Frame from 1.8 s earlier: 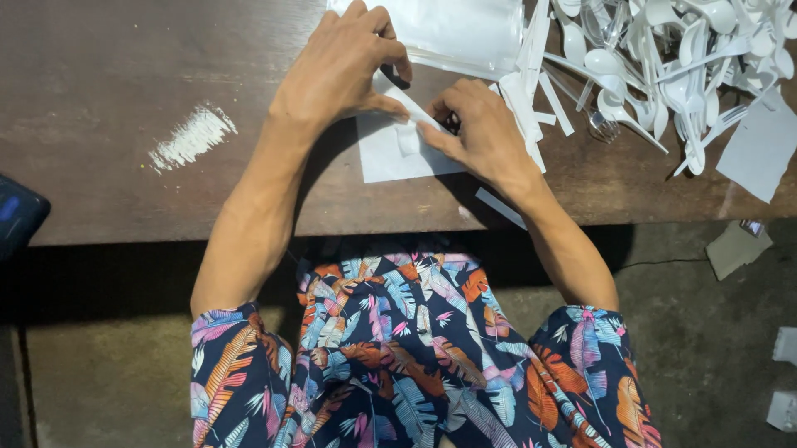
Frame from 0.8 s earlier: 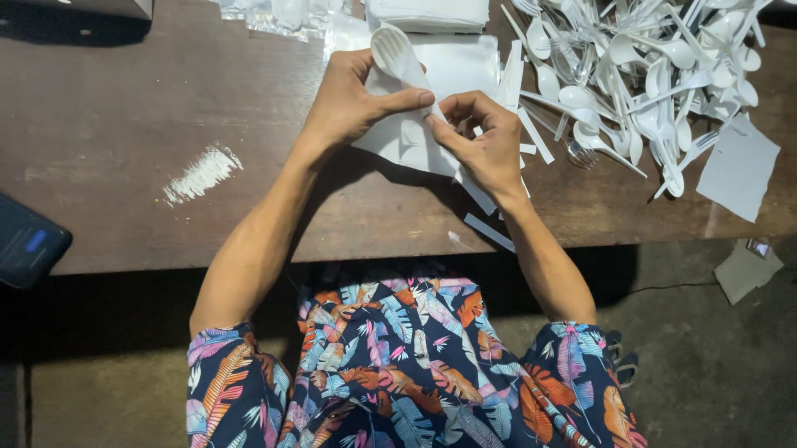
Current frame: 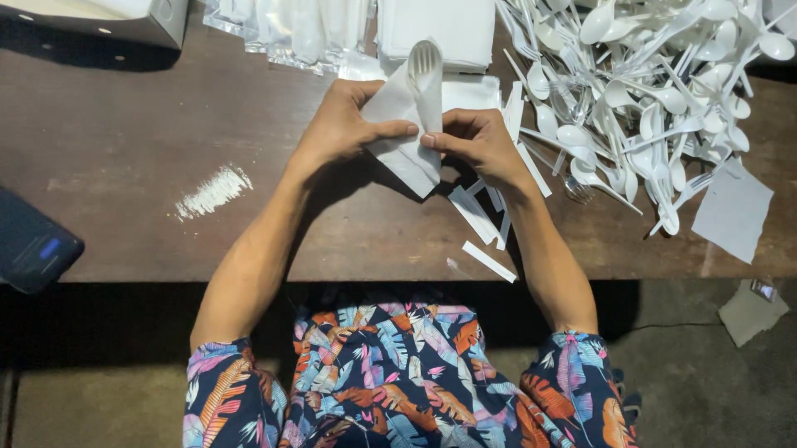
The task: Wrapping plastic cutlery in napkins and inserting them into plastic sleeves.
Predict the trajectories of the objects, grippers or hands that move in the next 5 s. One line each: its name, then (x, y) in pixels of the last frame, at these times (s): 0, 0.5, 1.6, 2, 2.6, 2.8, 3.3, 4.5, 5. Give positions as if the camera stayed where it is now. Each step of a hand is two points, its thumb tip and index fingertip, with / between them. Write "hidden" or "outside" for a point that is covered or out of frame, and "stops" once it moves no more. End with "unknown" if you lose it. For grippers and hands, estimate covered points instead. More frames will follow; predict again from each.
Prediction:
white plastic fork and spoon with napkin: (413, 115) (412, 119) (435, 86) (445, 81) (429, 97) (435, 99) (428, 106) (380, 65) (415, 96)
left hand: (415, 130)/(409, 115) (423, 129)/(416, 102) (407, 109)/(400, 104) (377, 59)/(381, 60) (414, 115)/(413, 97) (426, 114)/(426, 104) (430, 112)/(417, 78) (380, 57)/(374, 75) (419, 98)/(407, 89)
right hand: (424, 142)/(425, 136) (420, 146)/(418, 132) (449, 113)/(449, 98) (461, 113)/(461, 96) (442, 126)/(444, 99) (438, 129)/(436, 104) (428, 144)/(426, 118) (438, 116)/(436, 121) (428, 128)/(425, 112)

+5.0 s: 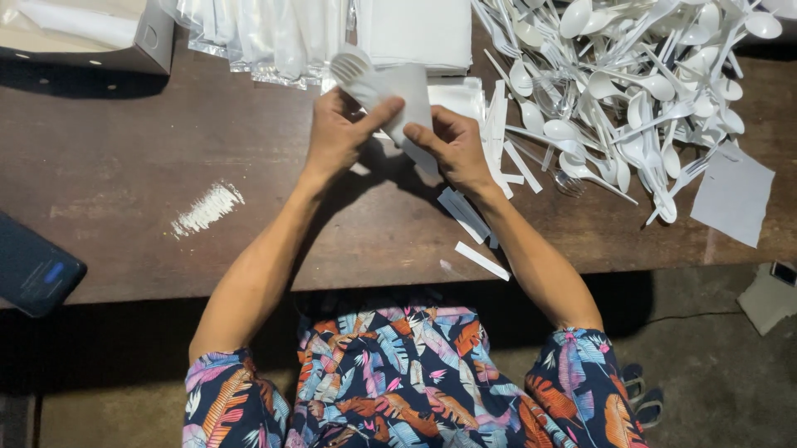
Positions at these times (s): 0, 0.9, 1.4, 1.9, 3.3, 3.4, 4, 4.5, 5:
white plastic fork and spoon with napkin: (392, 102) (404, 104) (395, 100) (399, 108) (422, 137) (424, 134) (438, 118) (464, 101) (450, 111)
left hand: (395, 103)/(385, 96) (403, 111)/(399, 98) (407, 118)/(397, 89) (409, 119)/(394, 104) (418, 132)/(411, 120) (421, 132)/(413, 116) (431, 158)/(433, 138) (418, 151)/(419, 126) (436, 162)/(438, 160)
right hand: (408, 132)/(405, 117) (444, 104)/(450, 94) (407, 132)/(414, 101) (405, 137)/(409, 109) (417, 114)/(415, 113) (417, 112)/(417, 110) (444, 98)/(442, 106) (473, 89)/(469, 86) (463, 91)/(461, 92)

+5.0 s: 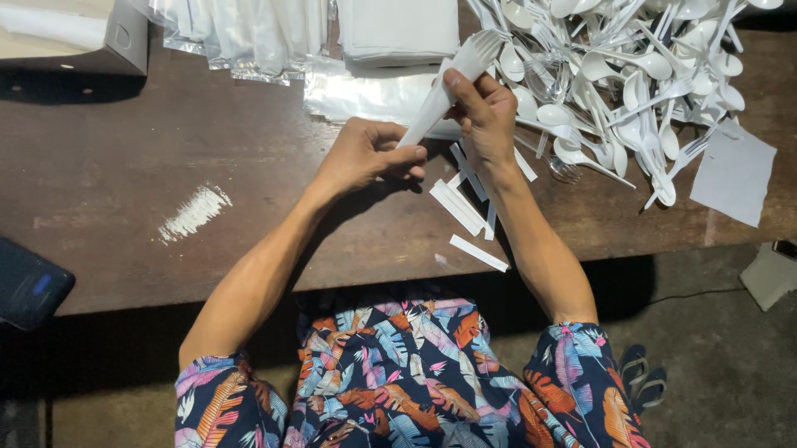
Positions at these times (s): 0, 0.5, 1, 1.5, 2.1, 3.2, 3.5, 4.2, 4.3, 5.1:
white plastic fork and spoon with napkin: (440, 100) (426, 109) (421, 111) (462, 82) (504, 62) (465, 93) (442, 123) (532, 46) (524, 49) (472, 73)
clear plastic sleeve: hidden hidden hidden hidden (394, 93) (396, 73) (383, 116) (378, 112) stops
left hand: (426, 153)/(429, 151) (415, 123)/(414, 105) (419, 128)/(416, 118) (421, 133)/(423, 127) (429, 127)/(430, 104) (398, 79)/(404, 75) (403, 100)/(393, 78) (388, 95)/(389, 93) (391, 97)/(392, 96) (399, 121)/(395, 73)
right hand: (452, 78)/(451, 78) (429, 96)/(430, 80) (422, 101)/(424, 85) (476, 60)/(480, 55) (523, 43)/(526, 41) (471, 77)/(469, 58) (445, 111)/(437, 91) (563, 39)/(562, 25) (556, 40)/(556, 27) (499, 61)/(503, 48)

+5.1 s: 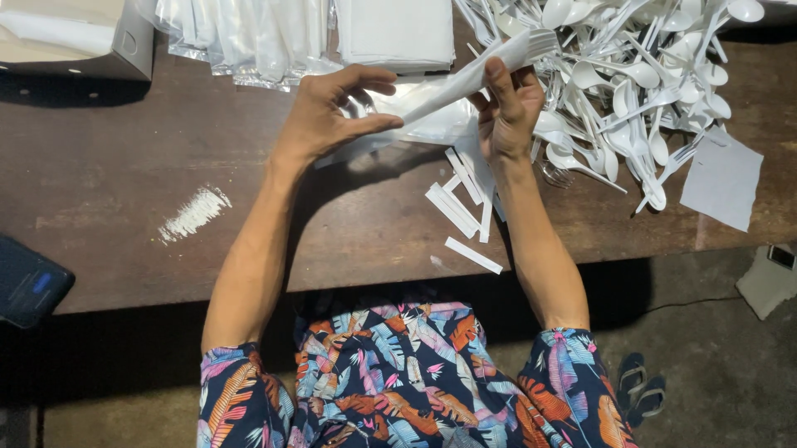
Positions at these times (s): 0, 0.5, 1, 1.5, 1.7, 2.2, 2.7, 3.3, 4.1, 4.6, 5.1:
white plastic fork and spoon with napkin: (467, 81) (440, 92) (418, 100) (394, 101) (389, 102) (378, 106) (380, 109) (415, 75) (409, 78) (414, 89) (413, 85)
clear plastic sleeve: (374, 122) (371, 112) (373, 109) (372, 103) (373, 102) (374, 104) (376, 108) (403, 73) (403, 70) (401, 82) (401, 73)
left hand: (396, 126)/(393, 80) (396, 130)/(393, 109) (399, 122)/(399, 90) (389, 119)/(389, 82) (389, 119)/(390, 80) (392, 122)/(392, 86) (399, 123)/(399, 87) (373, 96)/(363, 89) (389, 95)/(380, 63) (394, 96)/(389, 86) (389, 91)/(382, 80)
right hand: (493, 70)/(497, 58) (471, 86)/(481, 73) (434, 102)/(440, 95) (442, 95)/(443, 84) (433, 100)/(437, 82) (421, 110)/(420, 103) (412, 124)/(407, 109) (486, 64)/(484, 64) (476, 70)/(475, 69) (485, 69)/(477, 62) (486, 67)/(487, 63)

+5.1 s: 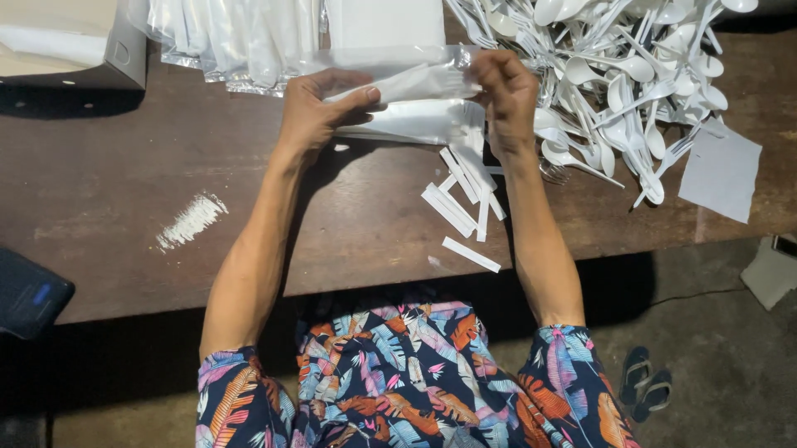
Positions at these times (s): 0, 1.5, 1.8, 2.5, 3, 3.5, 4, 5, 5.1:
white plastic fork and spoon with napkin: (405, 86) (429, 128) (427, 115) (441, 127) (452, 134) (457, 141) (460, 147) (450, 152) (450, 153)
clear plastic sleeve: (392, 75) (417, 116) (412, 104) (426, 117) (441, 129) (449, 134) (450, 139) (444, 146) (445, 147)
thin white backing strip: hidden hidden (515, 123) (508, 109) (504, 118) (484, 116) (487, 125) (474, 135) (475, 137)
left hand: (380, 92)/(373, 82) (412, 126)/(407, 118) (400, 114)/(396, 108) (412, 127)/(408, 123) (423, 134)/(420, 137) (424, 136)/(422, 132) (430, 143)/(426, 139) stops
right hand: (476, 65)/(478, 62) (497, 159)/(503, 152) (526, 143)/(528, 130) (539, 118)/(551, 113) (505, 120)/(522, 99) (494, 126)/(495, 106) (494, 141)/(484, 116) (489, 146)/(484, 133) (485, 150)/(483, 139)

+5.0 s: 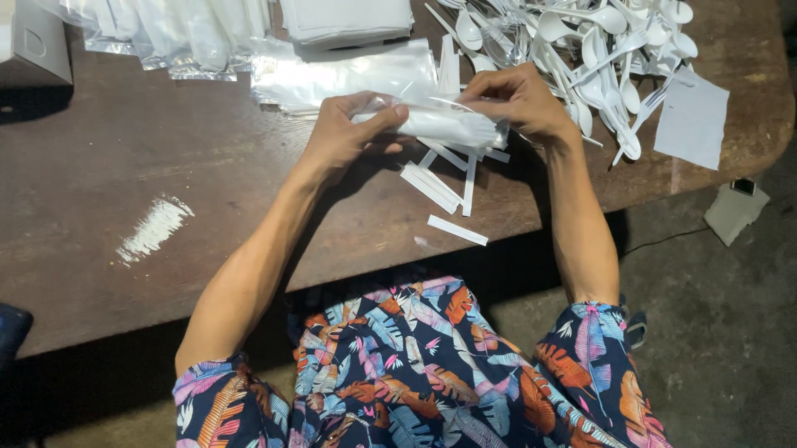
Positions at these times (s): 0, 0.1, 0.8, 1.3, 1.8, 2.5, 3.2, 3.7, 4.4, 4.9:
white plastic fork and spoon with napkin: (427, 124) (428, 126) (433, 114) (427, 57) (442, 59) (438, 79) (449, 56) (435, 69) (438, 78) (413, 43)
clear plastic sleeve: (421, 118) (422, 119) (427, 109) (427, 52) (438, 52) (432, 70) (444, 52) (432, 61) (433, 74) (406, 36)
thin white backing strip: (451, 105) (452, 106) (420, 84) (393, 66) (417, 92) (405, 100) (414, 90) (395, 110) (400, 115) (386, 82)
left hand: (403, 112)/(405, 108) (404, 114)/(405, 108) (404, 104)/(400, 101) (394, 96)/(387, 92) (417, 127)/(412, 99) (410, 117)/(411, 93) (417, 131)/(408, 121) (425, 139)/(419, 118) (426, 143)/(421, 121) (415, 123)/(410, 105)
right hand: (467, 114)/(461, 101) (463, 119)/(460, 107) (472, 114)/(462, 81) (433, 61)/(436, 46) (435, 65)/(434, 35) (432, 85)/(434, 48) (441, 49)/(449, 10) (424, 63)/(427, 28) outside (414, 40)/(414, 25)

